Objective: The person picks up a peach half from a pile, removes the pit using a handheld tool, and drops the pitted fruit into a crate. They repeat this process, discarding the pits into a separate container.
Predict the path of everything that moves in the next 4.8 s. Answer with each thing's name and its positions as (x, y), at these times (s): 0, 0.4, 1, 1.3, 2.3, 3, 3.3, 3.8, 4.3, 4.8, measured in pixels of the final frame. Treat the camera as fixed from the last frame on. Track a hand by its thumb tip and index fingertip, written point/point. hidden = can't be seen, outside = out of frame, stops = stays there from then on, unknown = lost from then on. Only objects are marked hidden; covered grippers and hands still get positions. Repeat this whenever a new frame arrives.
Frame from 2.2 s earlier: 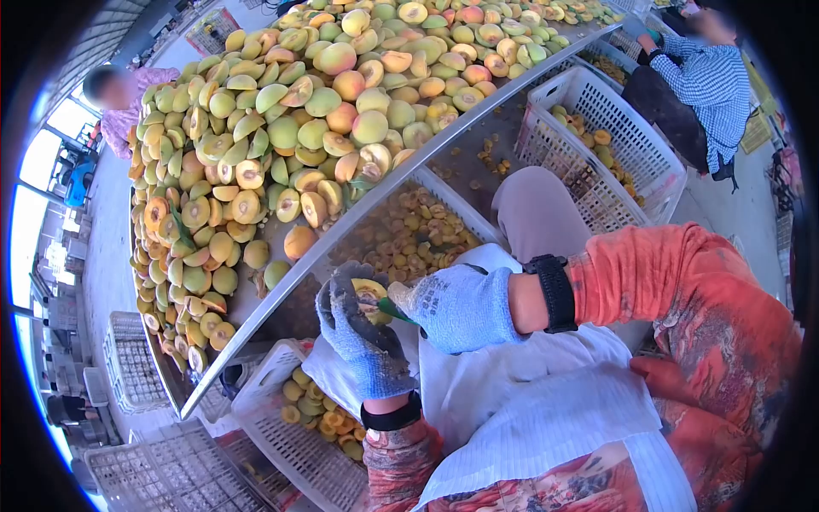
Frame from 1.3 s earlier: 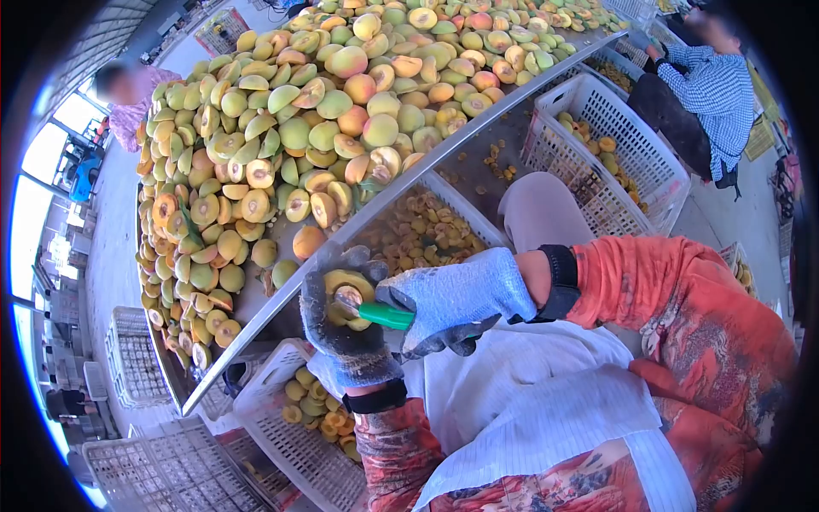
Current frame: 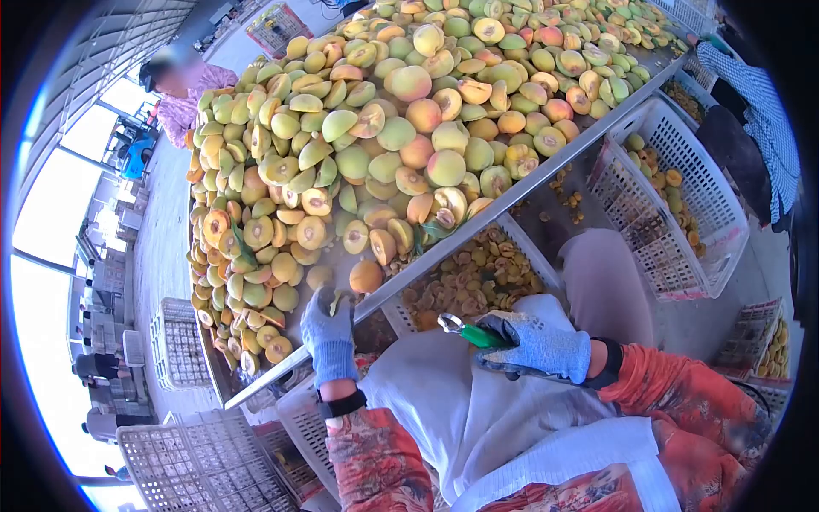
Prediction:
green-handled pitting tool: (475, 334) (495, 320) (438, 396) (454, 411) (482, 309) (490, 314) (449, 350) (440, 392) (444, 373) (444, 373)
orange peach half: (366, 276) (341, 285) (409, 389) (424, 394) hidden hidden hidden hidden hidden hidden
yellow-orange peach half: (383, 246) (383, 246) (383, 246) (383, 246) (383, 246) (358, 270) (387, 347) (407, 394) (413, 375) (421, 361)
left hand: (345, 300)/(325, 286) (342, 281)/(338, 264) (372, 381)/(384, 351) (404, 388)/(398, 365) (322, 366)/(309, 348) (356, 264)/(344, 259) (349, 337)/(385, 308) (406, 385)/(382, 362) (393, 363)/(393, 342) (393, 336)/(395, 324)
right hand: (485, 357)/(495, 344) (505, 345)/(498, 308) (465, 414)/(441, 376) (472, 425)/(447, 403) (494, 329)/(500, 309) (497, 341)/(507, 317) (469, 369)/(468, 342) (466, 409)/(452, 380) (468, 389)/(466, 360) (459, 396)/(464, 371)

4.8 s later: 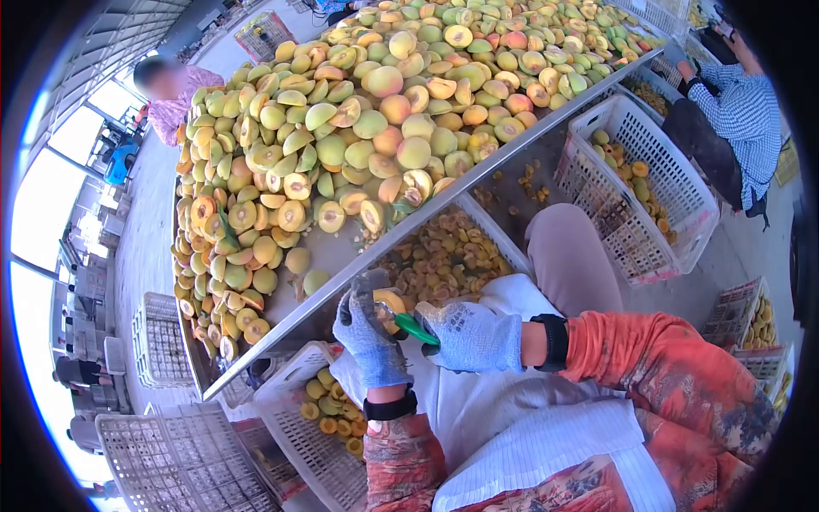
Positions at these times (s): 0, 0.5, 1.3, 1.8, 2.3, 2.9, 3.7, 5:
green-handled pitting tool: (411, 325) (415, 303) (389, 305) (396, 290) (439, 258) (432, 255) (391, 321) (411, 315)
yellow-orange peach half: (388, 308) (387, 287) (362, 291) (373, 271) hidden hidden hidden hidden
yellow peach half: (330, 216) (330, 216) (330, 216) (330, 216) (330, 216) (298, 250) (354, 313) (377, 290)
left hand: (362, 285)/(365, 277) (355, 258)/(368, 247) (332, 268)/(357, 264) (346, 248)/(372, 245) (288, 297)/(286, 291) (295, 245)/(301, 237) (327, 310)/(333, 288) (363, 289)/(345, 265)
right hand: (427, 349)/(431, 324) (427, 338)/(422, 330) (397, 327)/(382, 330) (408, 304)/(403, 281) (450, 268)/(460, 259) (442, 278)/(446, 257) (421, 340)/(398, 304) (421, 354)/(417, 353)

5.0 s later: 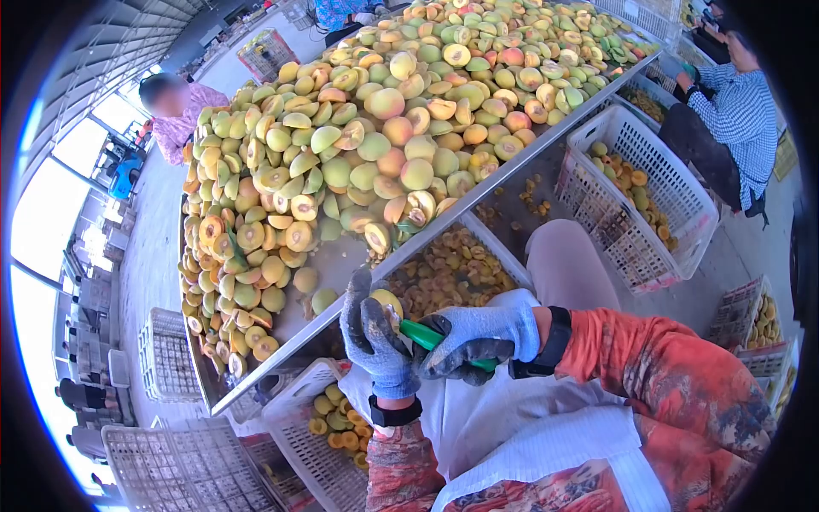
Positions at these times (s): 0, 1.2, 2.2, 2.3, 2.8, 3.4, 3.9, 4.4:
green-handled pitting tool: (418, 333) (439, 281) (472, 272) (453, 283) (403, 322) (425, 342) (441, 302) (407, 281)
yellow peach half: (385, 310) (356, 325) hidden hidden hidden hidden hidden hidden
yellow peach half: (377, 238) (377, 238) (339, 253) (330, 286) (379, 325) (402, 321) (405, 292) (382, 288)
left hand: (372, 309)/(354, 286) (327, 317)/(354, 303) (348, 248)/(331, 242) (320, 273)/(329, 260) (343, 315)/(363, 304) (378, 294)/(385, 284) (385, 266)/(389, 259) (355, 272)/(368, 251)
right hand: (428, 369)/(425, 368) (445, 308)/(432, 312) (474, 294)/(474, 282) (459, 308)/(462, 284) (442, 324)/(418, 297) (436, 379)/(423, 368) (450, 327)/(440, 336) (442, 287)/(412, 261)

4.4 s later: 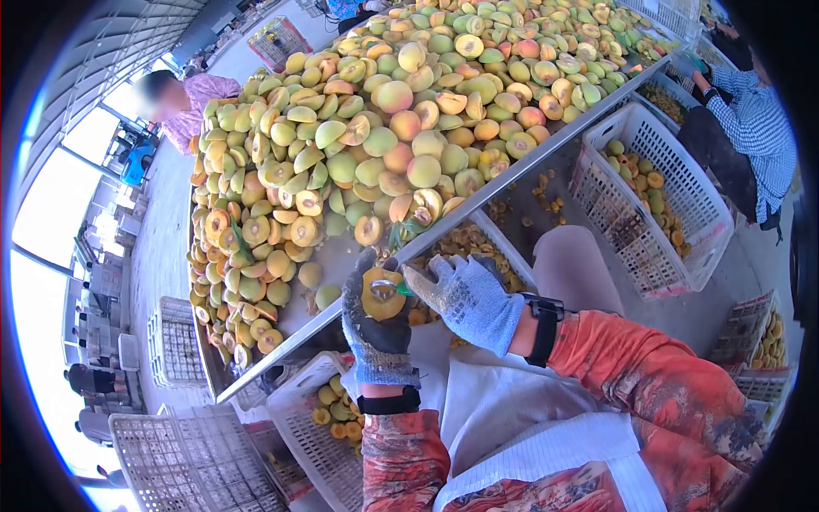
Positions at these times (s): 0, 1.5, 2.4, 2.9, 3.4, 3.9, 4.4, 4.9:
green-handled pitting tool: (406, 288) (395, 330) (413, 365) (427, 350) (434, 311) (444, 276) (441, 298) (445, 282)
yellow-orange peach half: (369, 230) (358, 332) (387, 352) (400, 338) (402, 292) (389, 275) hidden hidden
green peach half: (328, 297) (328, 297) (328, 297) (328, 297) (328, 297) (328, 297) (328, 297) (308, 281)
left hand: (353, 279)/(367, 256) (327, 325)/(352, 295) (354, 346)/(358, 326) (374, 315)/(384, 305) (377, 268)/(401, 262) (400, 261)/(396, 243) (289, 344)/(279, 335) (296, 278)/(301, 260)
right hand: (441, 295)/(411, 268) (402, 350)/(409, 318) (412, 387)/(426, 391) (451, 369)/(440, 345) (447, 337)/(436, 343) (463, 288)/(456, 258) (447, 316)/(447, 292) (451, 302)/(443, 277)

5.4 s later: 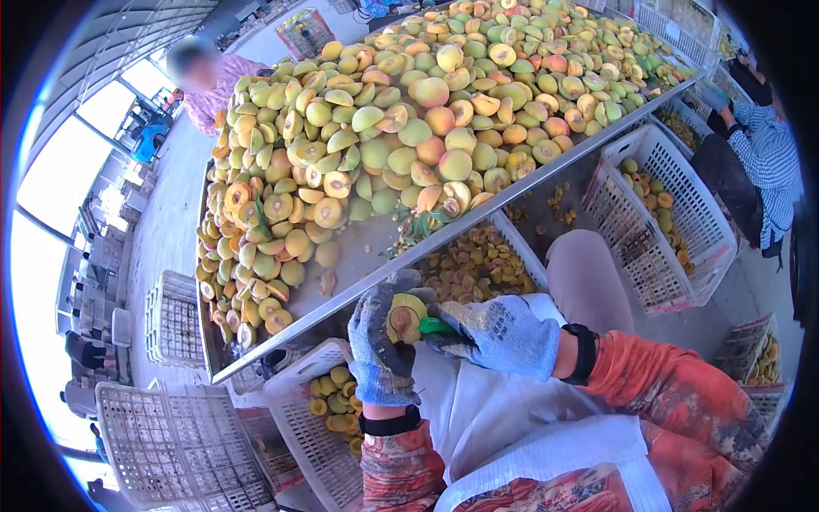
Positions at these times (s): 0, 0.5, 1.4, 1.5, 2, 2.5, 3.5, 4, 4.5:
green-handled pitting tool: (434, 326) (461, 350) (449, 331) (450, 333) (447, 323) (466, 279) (413, 317) (439, 319) (458, 324)
green peach half: (406, 317) (437, 340) (421, 312) (422, 311) (418, 301) hidden hidden hidden hidden
yellowish peach half: (328, 253) (328, 253) (328, 253) (328, 253) (328, 253) (328, 253) (386, 310) (412, 313) (432, 316)
left hand: (377, 289)/(400, 278) (437, 325)/(431, 308) (394, 281)/(406, 276) (408, 284)/(411, 279) (396, 269)/(410, 265) (304, 289)/(302, 285) (357, 297)/(386, 286) (379, 307)/(396, 297) (419, 293)/(423, 279)
right hand: (442, 346)/(461, 324) (472, 376)/(459, 350) (461, 355)/(458, 325) (467, 361)/(464, 338) (466, 357)/(444, 351) (473, 291)/(481, 280) (450, 327)/(430, 297) (467, 332)/(449, 297) (461, 363)/(461, 355)

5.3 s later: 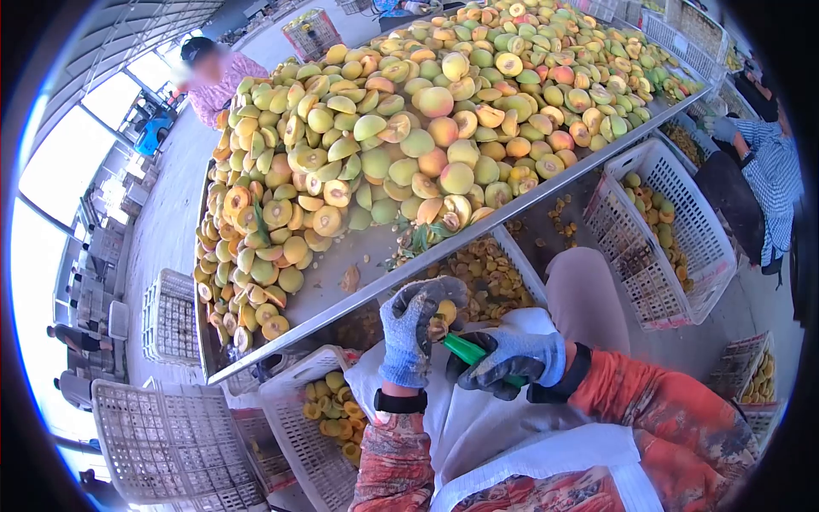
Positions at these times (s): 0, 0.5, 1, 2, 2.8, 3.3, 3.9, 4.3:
green-handled pitting tool: (462, 347) (489, 290) (403, 170) (351, 225) (453, 292) (431, 300) (441, 328) (442, 325)
yellow-green peach half: hidden hidden hidden (369, 259) (431, 289) (425, 307) (433, 324) (421, 319)
left hand: (434, 292)/(447, 284) (296, 388)/(279, 373) (240, 225)/(230, 231) (315, 238)/(305, 216) (384, 267)/(414, 251) (377, 273)/(404, 264) (399, 287)/(408, 277) (391, 278)/(410, 277)
right hand: (467, 386)/(458, 377) (497, 311)/(503, 286) (406, 183)/(399, 159) (363, 223)/(358, 209) (469, 314)/(458, 271) (444, 317)/(438, 280) (446, 344)/(454, 320) (440, 348)/(449, 330)

